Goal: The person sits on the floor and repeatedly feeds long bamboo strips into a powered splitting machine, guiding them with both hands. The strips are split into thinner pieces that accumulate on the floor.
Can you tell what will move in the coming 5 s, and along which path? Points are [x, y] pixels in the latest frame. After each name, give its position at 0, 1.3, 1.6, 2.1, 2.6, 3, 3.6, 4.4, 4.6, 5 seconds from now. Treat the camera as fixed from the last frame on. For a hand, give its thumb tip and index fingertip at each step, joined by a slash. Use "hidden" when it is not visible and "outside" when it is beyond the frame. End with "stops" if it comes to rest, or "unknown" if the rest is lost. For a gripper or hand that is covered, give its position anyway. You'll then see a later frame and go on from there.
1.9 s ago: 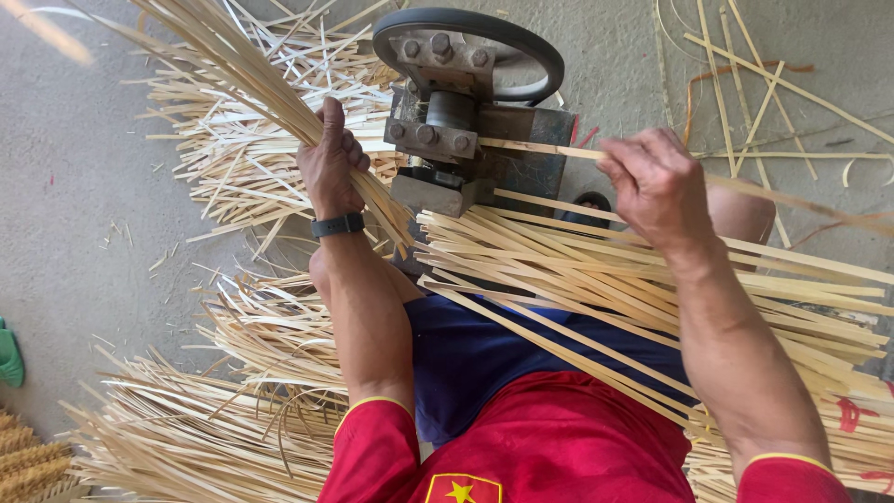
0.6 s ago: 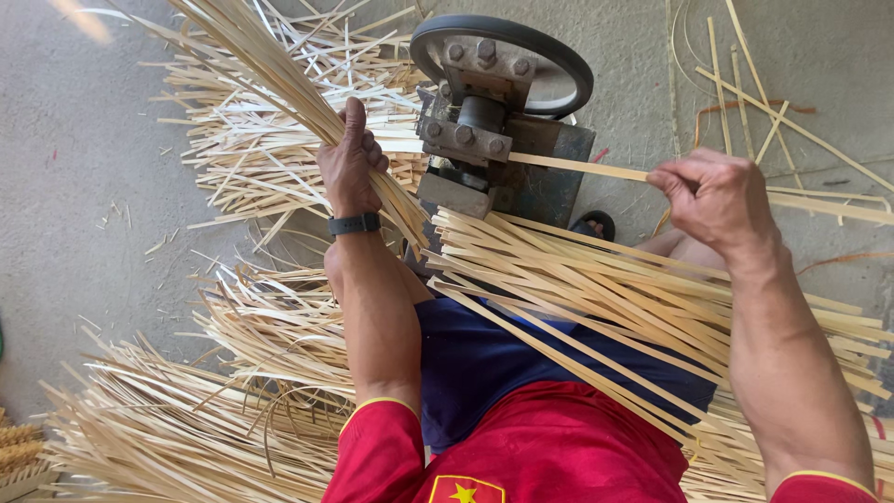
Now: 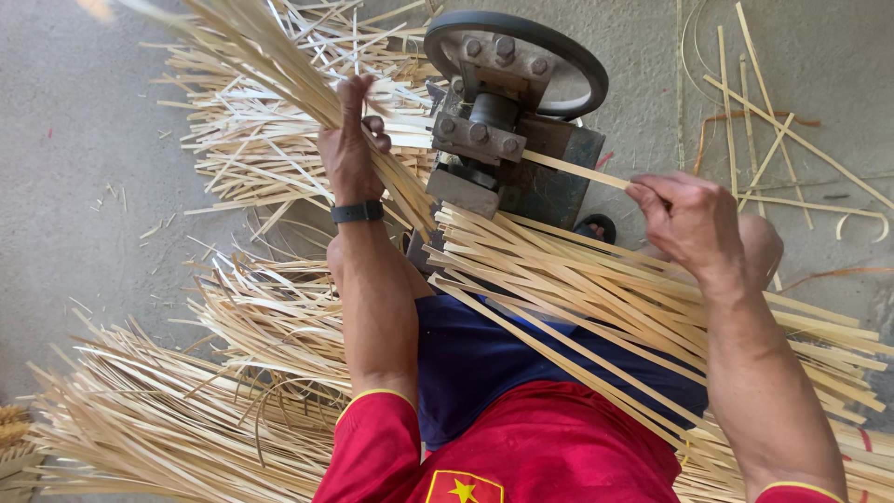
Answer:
bundle of thin split bamboo strips: [319, 101] [306, 110] [341, 100] [342, 98] [323, 98] [289, 104] [340, 97] [287, 101] [288, 105] [329, 102]
bundle of flat bamboo strips: [636, 296] [636, 296] [636, 300] [650, 288] [659, 275] stops
single bamboo strip: hidden [594, 171] [403, 107] hidden hidden hidden hidden hidden hidden hidden
single bamboo strip: hidden hidden hidden hidden hidden [718, 210] [591, 172] hidden hidden hidden
single bamboo strip: hidden hidden hidden hidden hidden hidden hidden [684, 251] [701, 244] [687, 199]
left hand: [349, 88]/[361, 87] [346, 104]/[345, 108] [379, 84]/[382, 84] [376, 81]/[376, 77] [351, 82]/[360, 84] [310, 87]/[334, 103] [374, 85]/[378, 89] [307, 89]/[328, 94] [314, 87]/[332, 104] [373, 91]/[373, 95]
right hand: [628, 188]/[632, 182] [665, 205]/[674, 196] [603, 289]/[616, 236] [602, 307]/[601, 233] [657, 243]/[660, 233] [725, 221]/[730, 218] [649, 204]/[654, 194] [655, 245]/[664, 241] [710, 246]/[713, 245] [696, 209]/[705, 200]

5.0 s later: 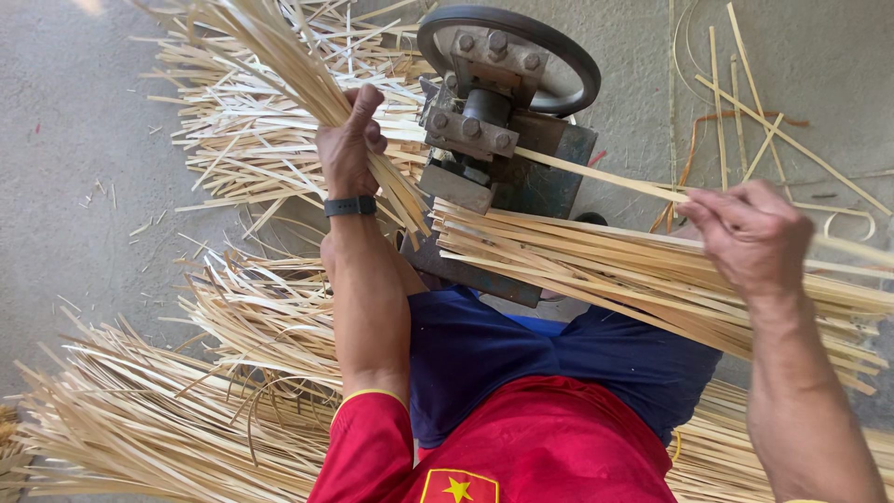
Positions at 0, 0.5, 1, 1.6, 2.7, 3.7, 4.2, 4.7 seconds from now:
bundle of thin split bamboo strips: [321, 98] [340, 95] [264, 110] [325, 100] [329, 92] [291, 94] [340, 92] [275, 100]
single bamboo strip: [677, 197] [416, 112] hidden hidden hidden hidden hidden hidden
single bamboo strip: hidden hidden [715, 207] [566, 163] hidden hidden hidden hidden
single bamboo strip: hidden hidden hidden hidden hidden [686, 196] [420, 117] hidden
left hand: [366, 88]/[366, 92] [367, 80]/[383, 88] [288, 96]/[309, 95] [365, 84]/[367, 87] [377, 88]/[370, 86] [326, 86]/[339, 99] [378, 81]/[385, 87] [302, 88]/[322, 91]
right hand: [687, 207]/[695, 198] [626, 245]/[634, 223] [719, 213]/[723, 209] [638, 232]/[655, 228] [627, 188]/[629, 178] [659, 199]/[662, 192] [635, 247]/[641, 236] [659, 251]/[660, 243]

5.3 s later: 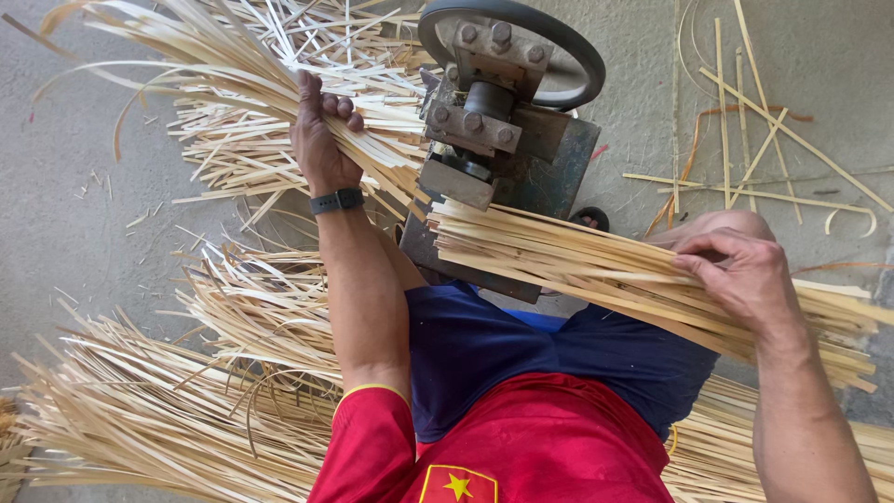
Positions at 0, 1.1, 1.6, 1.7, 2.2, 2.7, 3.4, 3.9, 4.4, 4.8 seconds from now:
bundle of thin split bamboo strips: [277, 95] [317, 90] [300, 78] [279, 84] [331, 84] [332, 83] [279, 97] [336, 90] [300, 89] [279, 101]
single bamboo strip: [677, 257] [545, 156] hidden hidden hidden hidden hidden hidden hidden hidden
single bamboo strip: hidden hidden hidden [680, 238] [656, 191] hidden hidden hidden hidden hidden
single bamboo strip: hidden hidden hidden hidden hidden hidden [716, 214] [599, 173] hidden hidden
single bamboo strip: hidden hidden hidden hidden hidden hidden hidden hidden [701, 226] [696, 197]
left hand: [297, 78]/[317, 81] [364, 77]/[353, 75] [363, 93]/[343, 78] [340, 94]/[315, 78] [386, 84]/[371, 90] [366, 69]/[370, 69] [302, 79]/[321, 92] [378, 81]/[385, 85] [330, 75]/[341, 81] [304, 82]/[319, 100]
right hand: [680, 258]/[680, 246] [661, 222]/[666, 209] [660, 242]/[661, 240] [681, 242]/[680, 239] [641, 195]/[647, 186] [624, 248]/[630, 236] [738, 221]/[741, 215] [650, 207]/[664, 187] [703, 230]/[705, 227] [697, 199]/[709, 198]

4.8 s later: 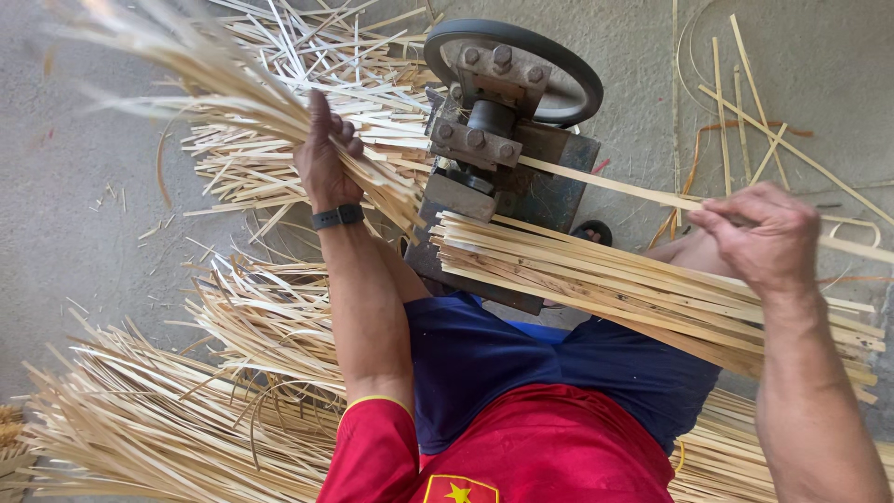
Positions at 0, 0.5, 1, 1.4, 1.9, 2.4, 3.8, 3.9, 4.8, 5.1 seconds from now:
bundle of thin split bamboo strips: [286, 115] [343, 104] [274, 115] [331, 105] [343, 102] [278, 111] [298, 95] [272, 112] [330, 97] [258, 112]
single bamboo strip: [691, 205] [422, 124] hidden hidden hidden hidden hidden hidden hidden hidden
single bamboo strip: hidden hidden [698, 236] [663, 205] [413, 122] hidden hidden hidden hidden hidden
single bamboo strip: hidden hidden hidden hidden hidden hidden [685, 246] [710, 227] hidden hidden
left hand: [310, 97]/[324, 114] [376, 90]/[389, 95] [298, 97]/[316, 105] [380, 101]/[369, 98] [380, 93]/[395, 102] [298, 99]/[320, 111] [317, 97]/[347, 98] [280, 104]/[314, 107] [364, 90]/[366, 95] [281, 97]/[307, 110]
right hand: [693, 207]/[705, 206] [630, 260]/[645, 241] [704, 245]/[702, 236] [653, 217]/[663, 201] [631, 267]/[634, 256] [668, 257]/[662, 256] [689, 248]/[690, 239] [719, 231]/[724, 231] [630, 265]/[630, 256] [642, 261]/[639, 253]

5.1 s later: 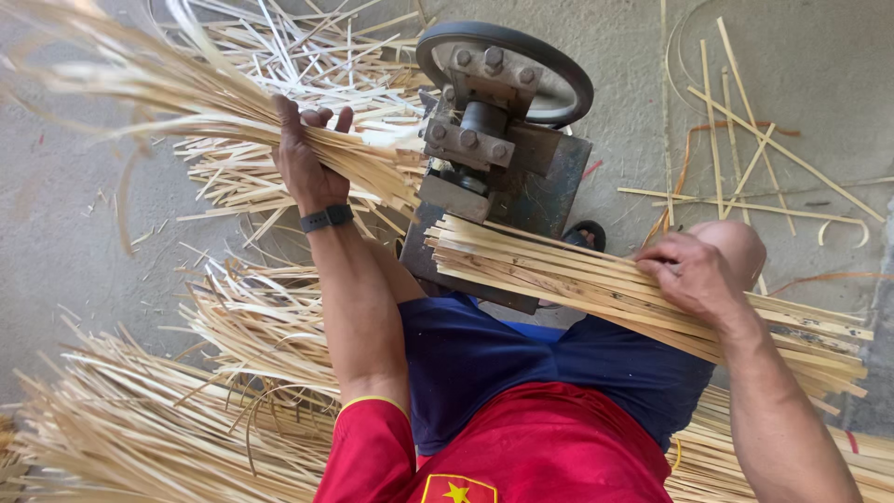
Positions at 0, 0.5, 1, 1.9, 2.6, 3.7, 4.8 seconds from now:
bundle of thin split bamboo strips: [254, 117] [281, 123] [304, 108] [279, 119] [307, 114] [325, 111] [269, 123]
single bamboo strip: hidden [711, 218] [668, 208] hidden hidden hidden hidden
single bamboo strip: hidden hidden hidden [665, 268] [684, 216] hidden hidden
left hand: [277, 102]/[303, 115] [326, 107]/[326, 107] [361, 111]/[349, 104] [306, 98]/[329, 103] [352, 108]/[344, 104] [377, 106]/[367, 101] [300, 106]/[317, 118]
right hand: [640, 262]/[637, 255] [736, 220]/[738, 219] [686, 222]/[697, 216] [648, 266]/[645, 255] [684, 223]/[689, 220] [698, 221]/[707, 219] [705, 226]/[708, 217]

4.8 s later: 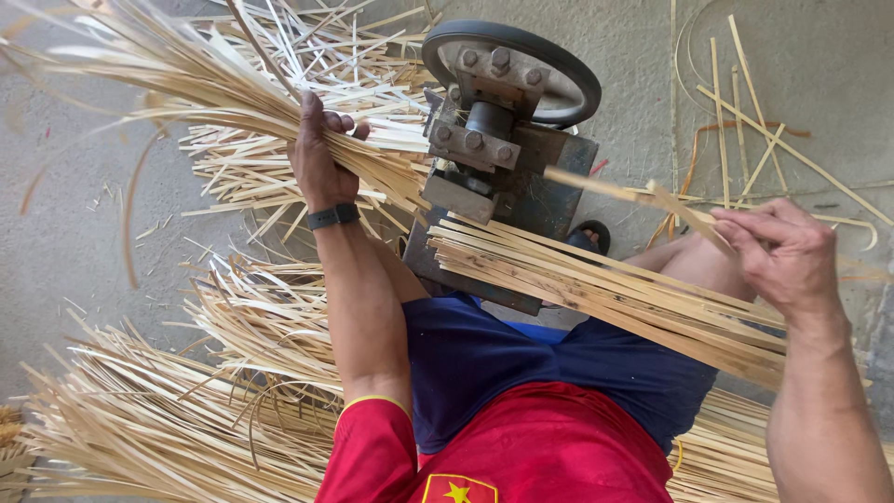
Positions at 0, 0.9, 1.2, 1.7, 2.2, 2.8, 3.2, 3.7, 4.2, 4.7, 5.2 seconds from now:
bundle of thin split bamboo strips: [277, 115] [325, 103] [326, 110] [325, 100] [341, 109] [304, 112] [285, 122] [335, 103] [298, 105] [293, 107] [331, 106]
single bamboo strip: [712, 221] [687, 207] [614, 193] hidden hidden hidden hidden hidden hidden hidden hidden
single bamboo strip: hidden [693, 226] [684, 224] [692, 218] [572, 176] hidden hidden hidden hidden hidden hidden
single bamboo strip: hidden hidden hidden hidden hidden [647, 266] [691, 216] [544, 166] hidden hidden hidden
single bamboo strip: hidden hidden hidden hidden hidden hidden hidden hidden [671, 265] [715, 236] [624, 195]
left hand: [307, 98]/[324, 110] [380, 97]/[369, 96] [382, 99]/[366, 97] [371, 95]/[369, 96] [396, 105]/[392, 110] [355, 99]/[355, 96] [320, 103]/[332, 106] [378, 93]/[380, 96] [331, 90]/[345, 100] [330, 94]/[328, 87] [384, 101]/[371, 96]
right hand: [716, 225]/[719, 216] [673, 219]/[683, 201] [671, 238]/[680, 221] [680, 221]/[682, 213] [637, 205]/[680, 145] [647, 273]/[644, 261] [708, 223]/[716, 218] [651, 240]/[670, 217] [655, 262]/[648, 251] [720, 252]/[728, 237] [655, 226]/[671, 208]

